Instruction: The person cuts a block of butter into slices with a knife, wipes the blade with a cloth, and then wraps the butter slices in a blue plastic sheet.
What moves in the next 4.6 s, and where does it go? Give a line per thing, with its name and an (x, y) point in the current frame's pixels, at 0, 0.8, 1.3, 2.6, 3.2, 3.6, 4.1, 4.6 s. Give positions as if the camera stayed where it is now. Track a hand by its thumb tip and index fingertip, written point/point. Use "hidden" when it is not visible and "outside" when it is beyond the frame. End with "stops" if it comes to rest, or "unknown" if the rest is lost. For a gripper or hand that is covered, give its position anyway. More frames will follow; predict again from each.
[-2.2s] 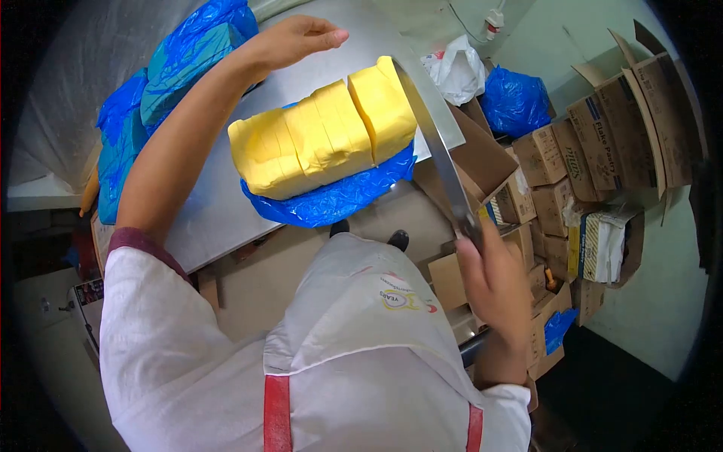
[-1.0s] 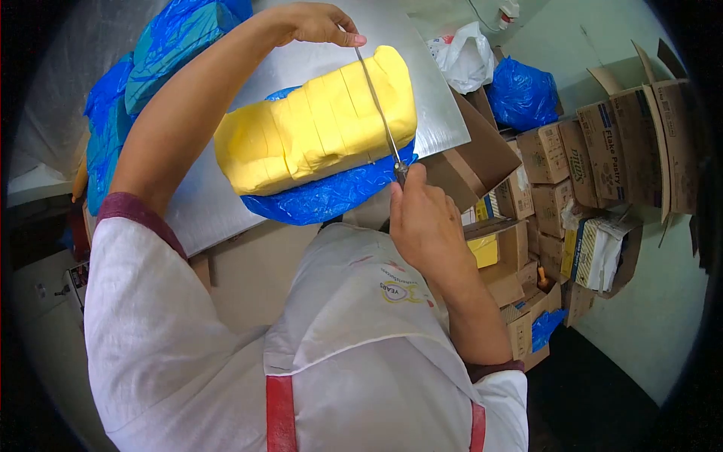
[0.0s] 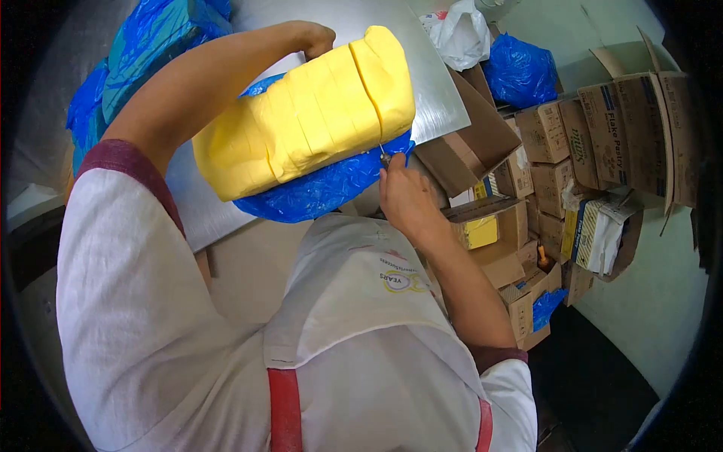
large knife with wooden handle: (382, 148) (380, 149) (382, 127) (419, 61) (443, 93) (420, 114) (411, 112) (398, 107)
left hand: (321, 72)/(316, 59) (391, 56)/(368, 51) (412, 59)/(380, 48) (365, 61)/(352, 55) (360, 56)/(355, 48) (361, 55)/(353, 49) outside/(342, 8) outside/(355, 1)
right hand: (383, 174)/(398, 171) (383, 170)/(394, 168) (385, 172)/(397, 166) (401, 109)/(412, 108) (454, 154)/(455, 145) (435, 180)/(442, 168) (429, 202)/(440, 171) (416, 195)/(431, 166)

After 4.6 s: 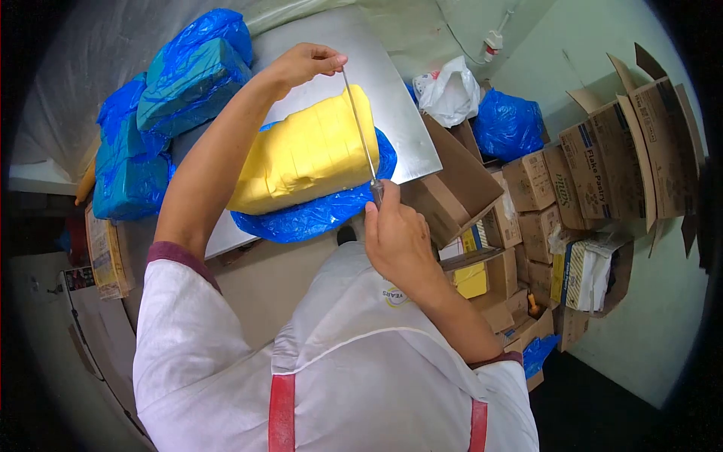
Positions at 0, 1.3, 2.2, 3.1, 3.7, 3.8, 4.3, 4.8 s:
large knife with wooden handle: (364, 145) (363, 148) (369, 182) (368, 189) (369, 186) (369, 185) (367, 176) (368, 171)
left hand: (348, 59)/(343, 63) (352, 83)/(341, 82) (337, 104)/(339, 101) (333, 112)/(323, 108) (349, 113)/(340, 111) (349, 112)/(341, 111) (346, 111)/(333, 108) (358, 82)/(348, 82)

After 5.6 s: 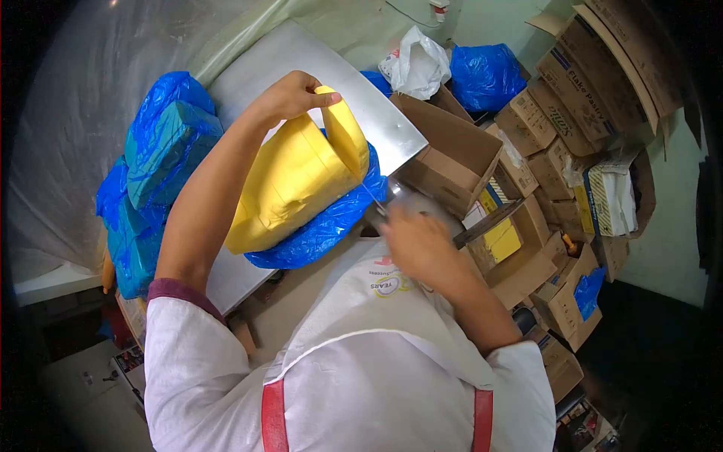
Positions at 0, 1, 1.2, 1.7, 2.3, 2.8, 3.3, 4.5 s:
large knife with wooden handle: (372, 195) (353, 95) (377, 87) (395, 88) (315, 32) (260, 48) hidden hidden
yellow butter block on blue plastic: (294, 177) (295, 187) (304, 165) (309, 86) (263, 49) stops
left hand: (339, 100)/(320, 102) (227, 257)/(234, 230) (221, 218)/(233, 193) (203, 130)/(223, 115) (297, 329)/(306, 322) (427, 350)/(423, 344) (415, 381)/(412, 377) (418, 435)/(420, 431)
right hand: (389, 234)/(399, 224) (364, 138)/(359, 138) (383, 137)/(379, 134) (383, 127)/(373, 130) (321, 67)/(326, 66) (283, 56)/(296, 31) (264, 365)/(252, 357) (373, 437)/(372, 435)

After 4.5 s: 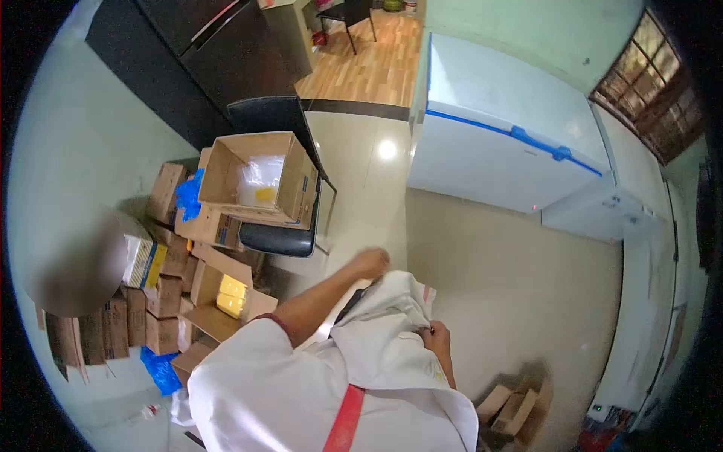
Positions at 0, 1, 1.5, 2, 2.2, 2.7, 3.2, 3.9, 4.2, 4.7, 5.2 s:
left hand: (388, 269)/(386, 264) (385, 237)/(375, 233) (402, 312)/(394, 319) (404, 433)/(407, 434) outside unknown
right hand: (422, 330)/(425, 328) (391, 233)/(394, 231) (402, 309)/(403, 311) (384, 419)/(382, 419) outside outside outside outside outside outside outside

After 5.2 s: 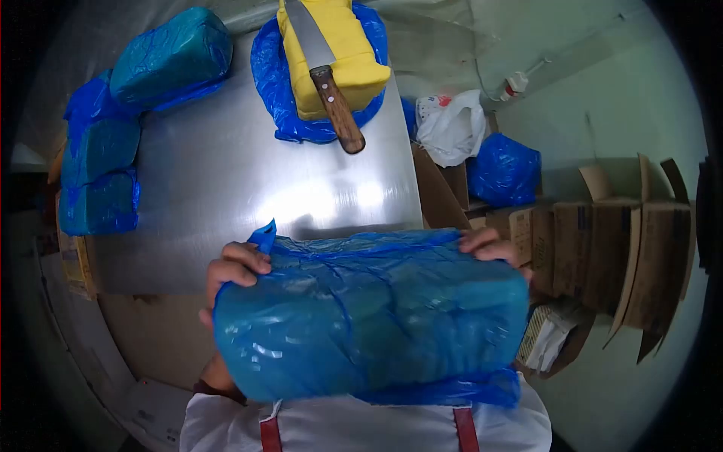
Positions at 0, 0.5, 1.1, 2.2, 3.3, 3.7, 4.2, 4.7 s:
butter block wrapped in blue bag: (371, 319) (361, 272) (350, 278) (352, 271) (237, 287) (244, 269) (207, 340) (232, 316)
left hand: (196, 315)/(252, 284) (264, 236)/(282, 228) (267, 234)/(275, 232) (243, 246)/(265, 226) (245, 386)/(240, 374) (253, 314)/(225, 288) (247, 301)/(221, 260) (262, 380)/(233, 367)
right hand: (507, 270)/(469, 250) (441, 230)/(421, 213) (452, 223)/(411, 219) (437, 215)/(404, 209) (270, 382)/(272, 356) (302, 344)/(306, 337) outside (285, 394)/(274, 387)

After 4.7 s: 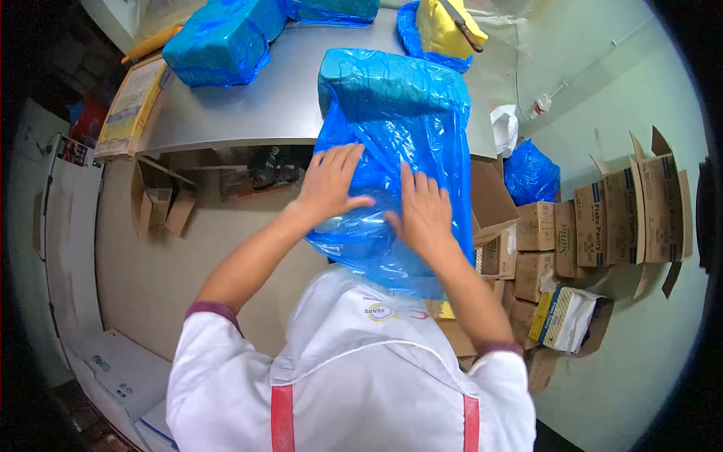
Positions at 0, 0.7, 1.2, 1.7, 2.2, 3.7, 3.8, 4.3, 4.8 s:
butter block wrapped in blue bag: (393, 96) (351, 110) (325, 126) (385, 101) (399, 104) (404, 81) (401, 89) (398, 83) (394, 84)
left hand: (371, 194)/(362, 149) (360, 239)/(324, 204) (351, 284)/(350, 269) (389, 261)/(376, 219) (261, 211)/(278, 188) (321, 155)/(302, 120) (325, 147)/(317, 126) (295, 128)/(286, 117) (277, 109)/(290, 108)
right hand: (399, 206)/(407, 169) (528, 205)/(521, 185) (580, 243)/(593, 198) (419, 269)/(411, 258) (517, 234)/(504, 211) (506, 188)/(501, 168) (471, 173)/(464, 162) (469, 154)/(477, 139) (514, 115)/(506, 108)

